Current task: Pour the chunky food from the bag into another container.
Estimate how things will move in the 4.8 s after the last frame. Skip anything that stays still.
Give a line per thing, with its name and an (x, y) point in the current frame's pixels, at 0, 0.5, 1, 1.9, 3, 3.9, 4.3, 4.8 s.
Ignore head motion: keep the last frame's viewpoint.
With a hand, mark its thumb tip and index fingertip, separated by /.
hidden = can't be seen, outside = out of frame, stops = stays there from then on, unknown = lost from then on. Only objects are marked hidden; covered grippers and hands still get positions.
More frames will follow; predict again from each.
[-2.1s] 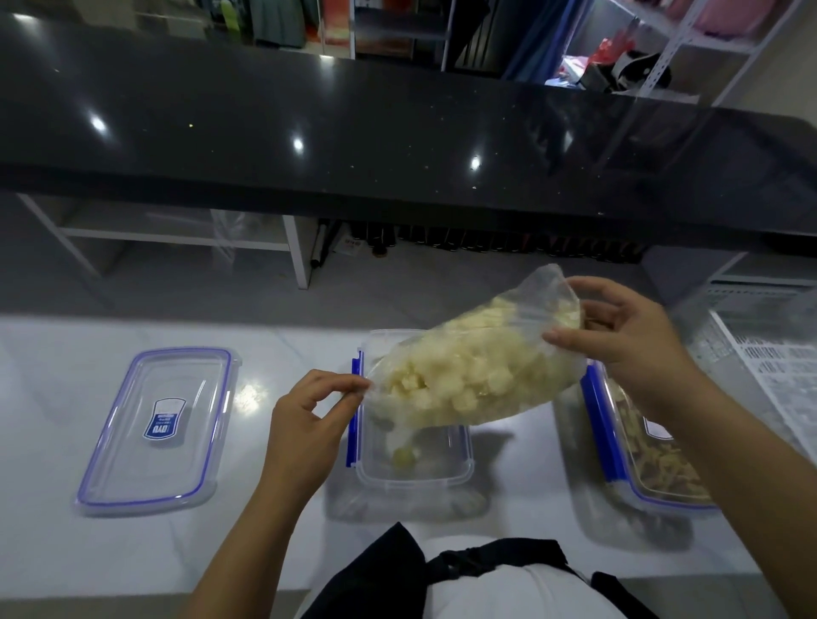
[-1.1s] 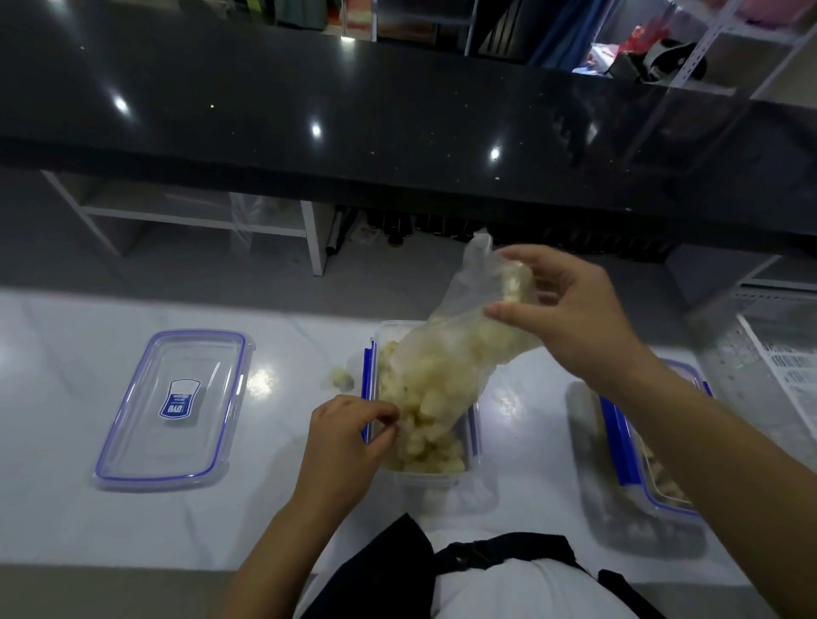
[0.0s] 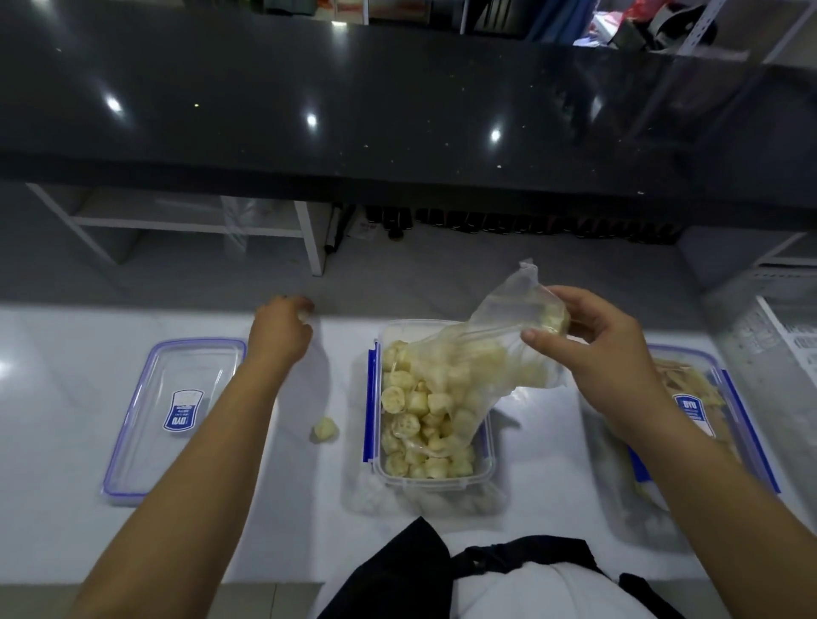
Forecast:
clear plastic food bag: (485, 351) (481, 357) (486, 360) (488, 351) (465, 348) (464, 342) (462, 332) (462, 328)
pale yellow food chunk: (324, 430) (332, 422) (340, 414) hidden hidden hidden hidden hidden
left hand: (298, 328)/(307, 307) (412, 426)/(406, 376) (348, 420)/(344, 394) (391, 380)/(399, 360) (440, 270)/(449, 260) (423, 265)/(436, 255) (375, 244)/(387, 234) (398, 293)/(400, 253)
right hand: (522, 334)/(534, 292) (524, 342)/(537, 302) (526, 350)/(536, 311) (527, 334)/(541, 285) (519, 363)/(516, 322) (527, 321)/(528, 319) (583, 297)/(580, 290) (502, 386)/(494, 374)

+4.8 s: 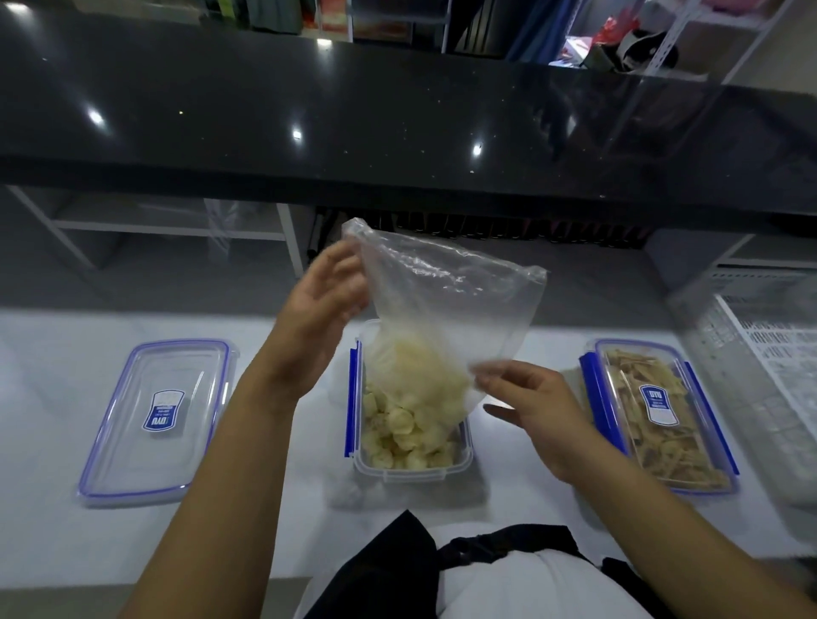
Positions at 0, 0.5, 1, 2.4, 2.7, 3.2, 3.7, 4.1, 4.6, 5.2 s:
clear plastic food bag: (437, 319) (435, 295) (437, 278) (535, 335) (732, 377) outside outside outside stops
left hand: (374, 284)/(376, 249) (402, 306)/(407, 287) (397, 288)/(400, 270) (459, 304)/(457, 273) (640, 316)/(659, 300) outside outside/(799, 378) outside (633, 513)/(582, 420) outside/(98, 600)
right hand: (477, 376)/(469, 364) (492, 336)/(476, 334) (493, 323)/(475, 322) (614, 328)/(621, 333) (816, 379)/outside outside outside outside (690, 511)/(671, 426) outside/(275, 553)

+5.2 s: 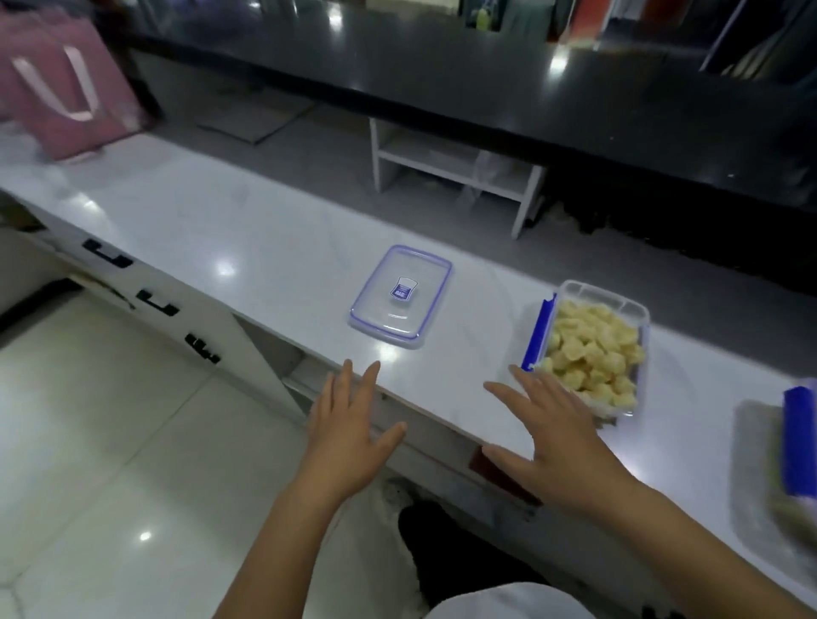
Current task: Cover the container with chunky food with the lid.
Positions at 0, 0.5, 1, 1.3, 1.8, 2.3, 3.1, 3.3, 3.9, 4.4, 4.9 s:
clear container with blue clips for chunky food: (591, 351) (591, 351) (591, 351) (591, 351) (591, 351) (591, 351) (603, 369) (604, 368) (606, 369) (640, 376) (657, 381)
clear lid with blue rim: (402, 294) (402, 294) (393, 271) (401, 275) (524, 293) (681, 414) (669, 423) (689, 428) (638, 363) outside outside
left hand: (403, 419)/(372, 357) (374, 340)/(363, 283) (356, 283)/(353, 246) (367, 271)/(370, 243) (474, 311)/(501, 260) (535, 328)/(536, 310) (562, 362)/(560, 336) (558, 365)/(560, 338) (564, 361)/(564, 334) (575, 356)/(587, 333) (713, 318)/(733, 306)
right hand: (484, 441)/(485, 376) (391, 343)/(423, 279) (368, 289)/(416, 255) (379, 256)/(440, 270) (472, 279)/(570, 263) (618, 428)/(714, 376) (636, 463)/(691, 383) (657, 475)/(705, 384) (602, 382)/(662, 330) (789, 428)/outside (791, 432)/outside

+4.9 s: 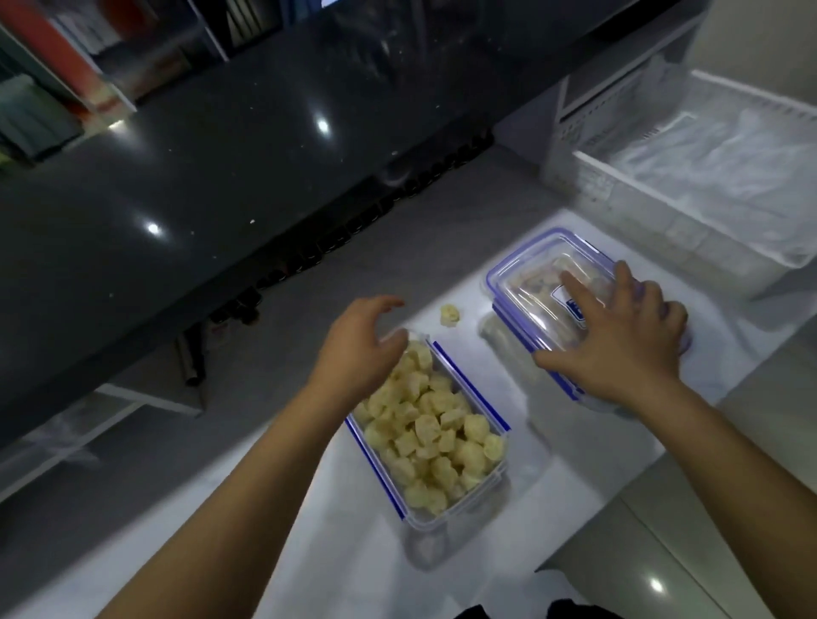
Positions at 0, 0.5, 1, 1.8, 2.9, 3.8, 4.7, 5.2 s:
clear container with blue clips for chunky food: (428, 428) (428, 428) (428, 428) (407, 441) (392, 475) (387, 458) (401, 455) (402, 454)
clear lid with blue rim: (574, 304) (578, 307) (573, 303) (404, 429) (395, 468) (386, 449) (395, 448) (395, 449)
left hand: (397, 334)/(396, 302) (443, 310)/(449, 300) (383, 379)/(368, 335) (385, 504)/(370, 463) (358, 536)/(336, 486) (350, 494)/(327, 458) (359, 495)/(325, 448) (359, 495)/(324, 449)
right hand: (530, 353)/(567, 273) (531, 352)/(568, 275) (530, 351)/(570, 274) (368, 500)/(392, 388) (383, 526)/(391, 427) (402, 484)/(392, 424) (429, 437)/(432, 379) (431, 433)/(423, 387)

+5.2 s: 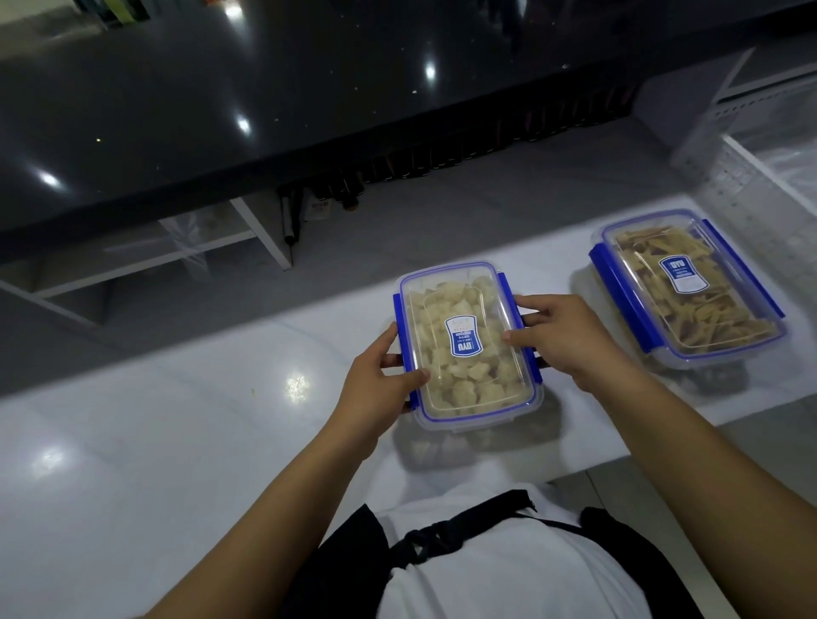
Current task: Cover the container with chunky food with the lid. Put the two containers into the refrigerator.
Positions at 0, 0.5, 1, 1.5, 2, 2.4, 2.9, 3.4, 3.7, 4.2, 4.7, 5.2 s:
clear container with blue clips for chunky food: (467, 348) (465, 349) (465, 351) (531, 513) outside outside hidden hidden hidden hidden hidden hidden
clear lid with blue rim: (465, 340) (464, 339) (464, 340) (536, 502) outside outside hidden hidden hidden hidden hidden hidden
left hand: (426, 363)/(401, 321) (427, 363)/(400, 321) (426, 369)/(415, 339) (452, 518)/(481, 432) outside outside unknown
right hand: (502, 336)/(505, 298) (502, 334)/(505, 295) (506, 340)/(512, 330) (592, 608)/(597, 556) outside unknown

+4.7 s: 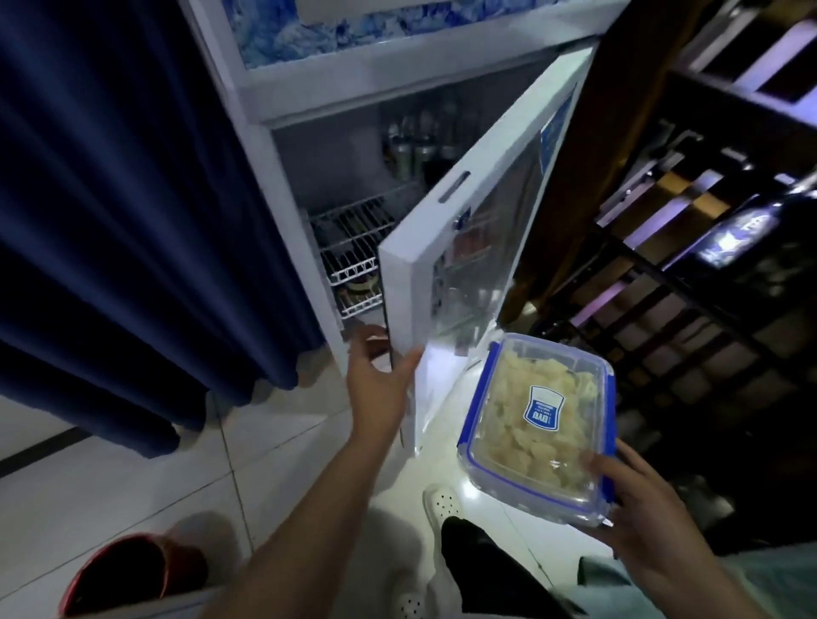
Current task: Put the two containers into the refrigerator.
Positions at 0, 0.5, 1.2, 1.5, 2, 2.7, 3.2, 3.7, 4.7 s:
clear container with blue clips for chunky food: (540, 426) outside outside (654, 426) (463, 247) (428, 206) (417, 201) (418, 201) hidden
clear lid with blue rim: (544, 413) outside outside (656, 416) (460, 237) (424, 194) (413, 191) (414, 193) hidden
glass refrigerator door: (479, 249) (570, 276) (593, 178) (593, 178) (593, 178) (593, 178) (593, 178) (593, 178) hidden
left hand: (425, 347)/(394, 328) (681, 417)/(660, 377) (786, 396)/(757, 371) (624, 430)/(592, 386) (442, 267)/(417, 242) (435, 225)/(415, 205) (431, 224)/(404, 206) (426, 250)/(405, 210) outside
right hand: (584, 471)/(579, 428) outside outside (692, 462)/(678, 425) (495, 270)/(498, 233) (454, 220)/(447, 198) (440, 224)/(432, 200) (450, 241)/(439, 212) (377, 566)/(312, 518)

